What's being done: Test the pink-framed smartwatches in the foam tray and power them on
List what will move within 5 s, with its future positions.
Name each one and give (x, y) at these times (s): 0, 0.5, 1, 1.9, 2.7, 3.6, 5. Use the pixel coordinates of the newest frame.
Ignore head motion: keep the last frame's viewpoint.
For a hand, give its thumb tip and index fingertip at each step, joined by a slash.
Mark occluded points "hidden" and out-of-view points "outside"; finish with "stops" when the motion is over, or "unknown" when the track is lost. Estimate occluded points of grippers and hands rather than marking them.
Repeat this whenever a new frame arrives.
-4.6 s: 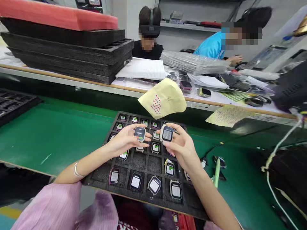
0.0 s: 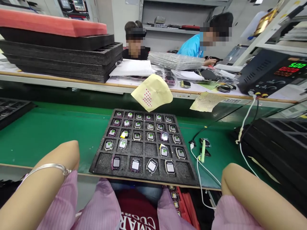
silver-framed smartwatch: hidden hidden hidden (140, 120) (140, 120) (134, 127) hidden
silver-framed smartwatch: hidden hidden (162, 118) (159, 122) (160, 123) (154, 128) (152, 149)

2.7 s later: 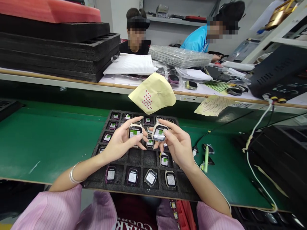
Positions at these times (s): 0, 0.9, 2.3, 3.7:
silver-framed smartwatch: (136, 132) (128, 141) hidden (98, 172)
silver-framed smartwatch: (160, 132) (153, 138) (150, 156) (150, 156)
pink-framed smartwatch: (111, 174) (111, 174) hidden (135, 130)
pink-framed smartwatch: (132, 176) (132, 176) (130, 175) (157, 131)
left hand: (143, 134)/(143, 117) (138, 152)/(134, 122) (105, 176)/(109, 172) (137, 131)/(140, 121)
right hand: (163, 130)/(157, 119) (150, 147)/(150, 125) (129, 182)/(129, 171) (157, 128)/(155, 122)

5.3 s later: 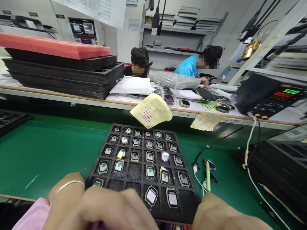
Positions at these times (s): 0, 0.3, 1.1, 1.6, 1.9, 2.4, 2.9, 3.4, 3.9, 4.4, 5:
pink-framed smartwatch: hidden hidden hidden hidden (134, 143) (136, 144) (135, 143) (133, 144) (133, 147) (114, 186) (111, 190)
pink-framed smartwatch: hidden hidden hidden (171, 138) (157, 142) (156, 144) (154, 143) (154, 146) (152, 148) (130, 189) (131, 190)
silver-framed smartwatch: (151, 195) (151, 195) (151, 195) (151, 195) (151, 195) (151, 195) (151, 195) (151, 195) (151, 195) (151, 200) (150, 205)
silver-framed smartwatch: (172, 198) (172, 198) (172, 198) (172, 198) (172, 198) (172, 198) (172, 198) (172, 198) (172, 198) (172, 198) (168, 204)

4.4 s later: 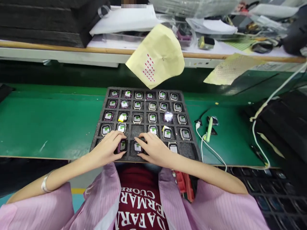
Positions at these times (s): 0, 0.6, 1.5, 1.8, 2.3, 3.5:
silver-framed smartwatch: (159, 153) (160, 157) (156, 121) (148, 105) (147, 105) (144, 113)
silver-framed smartwatch: (173, 148) (175, 155) (181, 127) (170, 102) (164, 107) (171, 112)
left hand: (124, 150)/(127, 139) (153, 154)/(158, 152) (154, 125)/(154, 114) (147, 109)/(153, 96) (150, 105)/(154, 97) (149, 116)/(153, 99)
right hand: (140, 154)/(135, 139) (175, 162)/(176, 150) (177, 142)/(170, 118) (167, 113)/(164, 93) (164, 104)/(159, 99) (171, 111)/(168, 99)

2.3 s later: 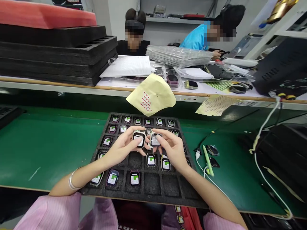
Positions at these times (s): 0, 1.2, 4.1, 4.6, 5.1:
silver-framed smartwatch: (139, 139) (134, 149) hidden (139, 149) (136, 145)
silver-framed smartwatch: (155, 139) (160, 147) (175, 138) (163, 140) (161, 139)
left hand: (142, 138)/(146, 129) (140, 150)/(144, 133) unknown
right hand: (156, 136)/(151, 130) (161, 145)/(158, 132) (178, 150)/(179, 123) (164, 142)/(161, 128) (160, 147)/(160, 126)

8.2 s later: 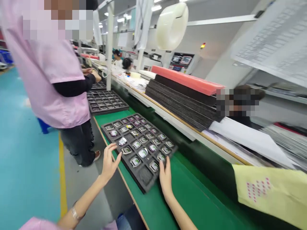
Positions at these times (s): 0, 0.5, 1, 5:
black foam tray of lit smartwatches: (139, 144) (167, 168) stops
left hand: (119, 153)/(118, 148) outside unknown
right hand: (161, 160)/(166, 154) outside unknown

